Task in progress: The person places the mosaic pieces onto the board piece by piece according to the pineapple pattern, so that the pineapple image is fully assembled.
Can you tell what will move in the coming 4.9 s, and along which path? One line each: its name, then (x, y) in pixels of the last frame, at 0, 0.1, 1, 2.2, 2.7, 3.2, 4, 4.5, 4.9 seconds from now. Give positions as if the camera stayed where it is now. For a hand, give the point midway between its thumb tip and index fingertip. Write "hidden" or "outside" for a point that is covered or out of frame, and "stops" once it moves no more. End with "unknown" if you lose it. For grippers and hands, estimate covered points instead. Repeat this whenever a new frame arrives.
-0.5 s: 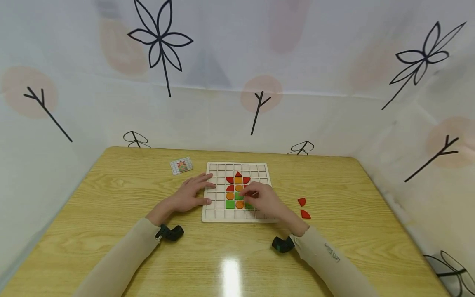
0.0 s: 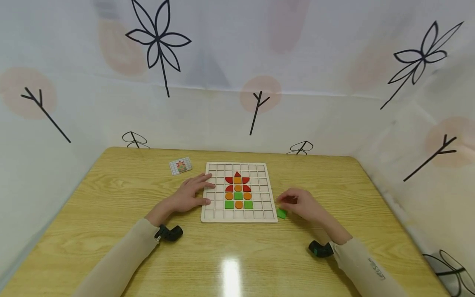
green square mosaic piece: (281, 214) (281, 214) (280, 213) (246, 209) (239, 213) stops
right hand: (288, 205) (290, 209) (293, 214) (258, 209) (250, 213) (250, 214) (284, 200) (311, 200) (312, 199)

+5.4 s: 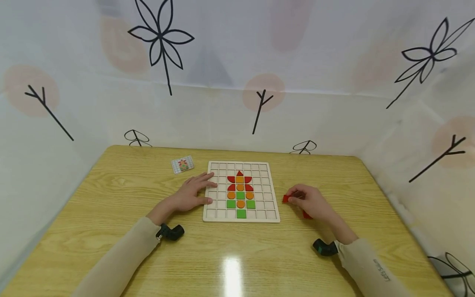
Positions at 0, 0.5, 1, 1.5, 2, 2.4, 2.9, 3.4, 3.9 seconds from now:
red quarter-circle mosaic piece: (286, 199) (255, 210) (250, 213) stops
red quarter-circle mosaic piece: (307, 216) (307, 216) (307, 216) (307, 216) (307, 216) (307, 216) (306, 214) (308, 210) (294, 203)
right hand: (298, 199) (268, 210) (261, 214) (262, 211) (291, 201) (315, 208) (315, 214) (317, 212) (303, 204)

